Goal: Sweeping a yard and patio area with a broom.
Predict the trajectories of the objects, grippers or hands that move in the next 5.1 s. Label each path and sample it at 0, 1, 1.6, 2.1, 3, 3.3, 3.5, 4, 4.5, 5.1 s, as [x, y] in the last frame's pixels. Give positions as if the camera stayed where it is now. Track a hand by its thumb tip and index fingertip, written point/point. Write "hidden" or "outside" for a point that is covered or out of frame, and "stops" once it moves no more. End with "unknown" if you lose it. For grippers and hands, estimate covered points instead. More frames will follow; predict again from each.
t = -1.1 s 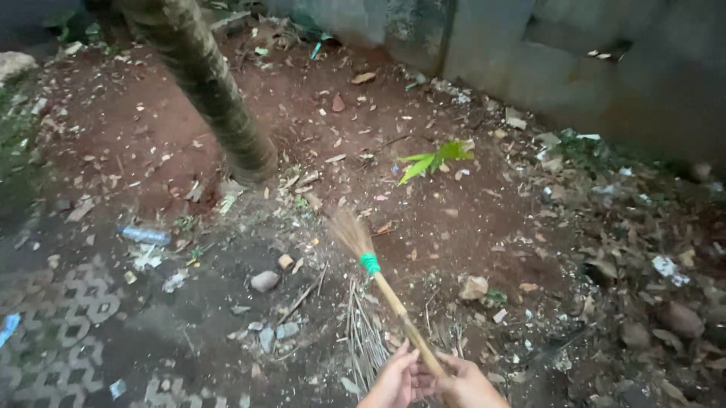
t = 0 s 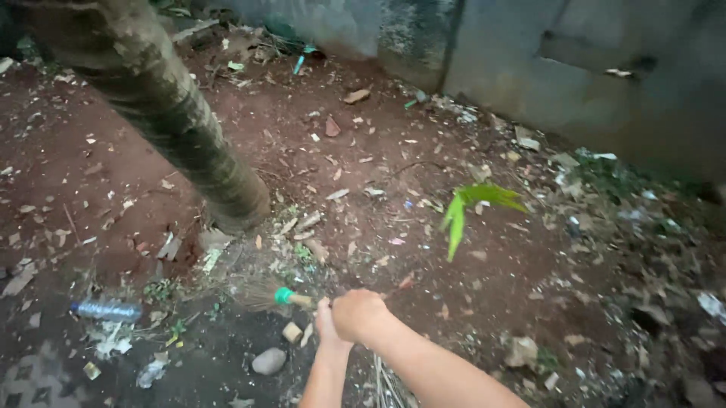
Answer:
stick broom with green band: [299, 300] [285, 258] [411, 224] [297, 260] [304, 262] [407, 238] [408, 226] [352, 231] [358, 231] [368, 250]
left hand: [324, 296]/[343, 291] [330, 288]/[320, 284] [405, 275]/[407, 263] [344, 279]/[349, 280] [347, 274]/[347, 275] [420, 270]/[415, 275] [426, 272]/[418, 259] [343, 253]/[344, 257] [327, 292]/[332, 275] [363, 291]/[363, 288]
right hand: [348, 323]/[348, 316] [343, 312]/[343, 300] [367, 282]/[373, 268] [358, 296]/[346, 283] [360, 291]/[352, 284] [402, 273]/[397, 270] [412, 274]/[406, 271] [334, 266]/[331, 264] [307, 323]/[330, 301] [351, 292]/[352, 282]

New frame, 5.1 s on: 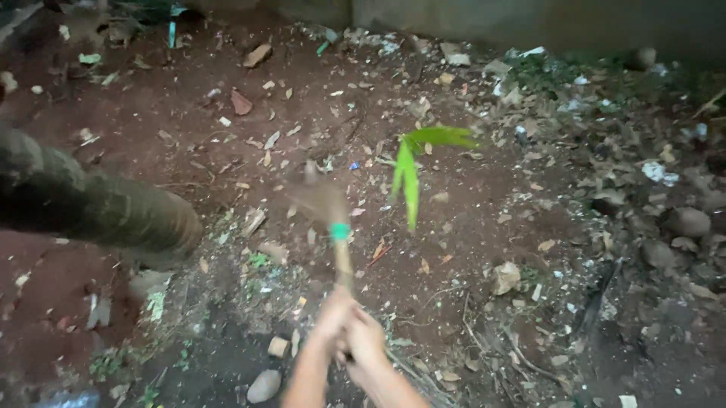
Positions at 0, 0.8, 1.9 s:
stick broom with green band: [343, 258] [274, 287] [444, 279]
left hand: [354, 301]/[352, 296] [309, 326]/[303, 319] [463, 362]/[441, 324]
right hand: [345, 316]/[341, 303] [313, 346]/[307, 334] [461, 378]/[458, 363]

